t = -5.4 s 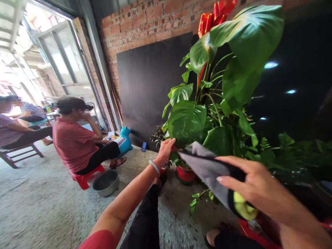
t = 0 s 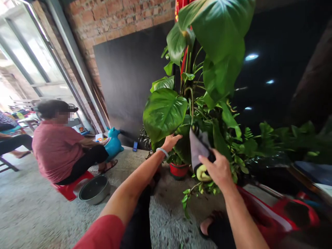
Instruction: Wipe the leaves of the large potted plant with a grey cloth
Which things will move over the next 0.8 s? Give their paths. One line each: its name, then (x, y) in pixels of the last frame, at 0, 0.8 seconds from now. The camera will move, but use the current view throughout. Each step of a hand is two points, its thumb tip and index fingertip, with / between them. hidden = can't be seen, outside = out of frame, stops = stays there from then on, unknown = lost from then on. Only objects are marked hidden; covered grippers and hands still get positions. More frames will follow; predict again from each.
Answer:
grey cloth with black trim and yellow-green underside: (200, 154) (221, 193)
left hand: (182, 135)/(180, 134) (185, 141)/(181, 138)
right hand: (204, 157)/(207, 151) (227, 182)/(227, 177)

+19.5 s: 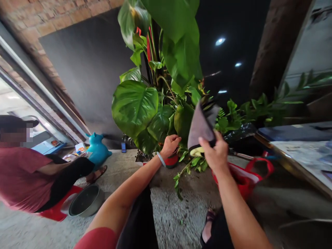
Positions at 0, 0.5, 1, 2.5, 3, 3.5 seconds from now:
grey cloth with black trim and yellow-green underside: (201, 130) (251, 160) (246, 160) hidden (186, 178) (178, 187)
right hand: (201, 142)/(205, 135) (257, 166)/(261, 163) (246, 163)/(240, 162) unknown

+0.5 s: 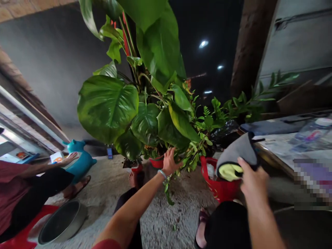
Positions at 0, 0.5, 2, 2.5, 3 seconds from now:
grey cloth with black trim and yellow-green underside: (236, 156) (231, 157) hidden (174, 181) (168, 191)
left hand: (180, 162)/(176, 149) (182, 170)/(182, 161) (168, 194)/(169, 188) (164, 188)/(165, 188) (166, 187)/(170, 186)
right hand: (242, 162)/(245, 159) (232, 160)/(227, 159) unknown

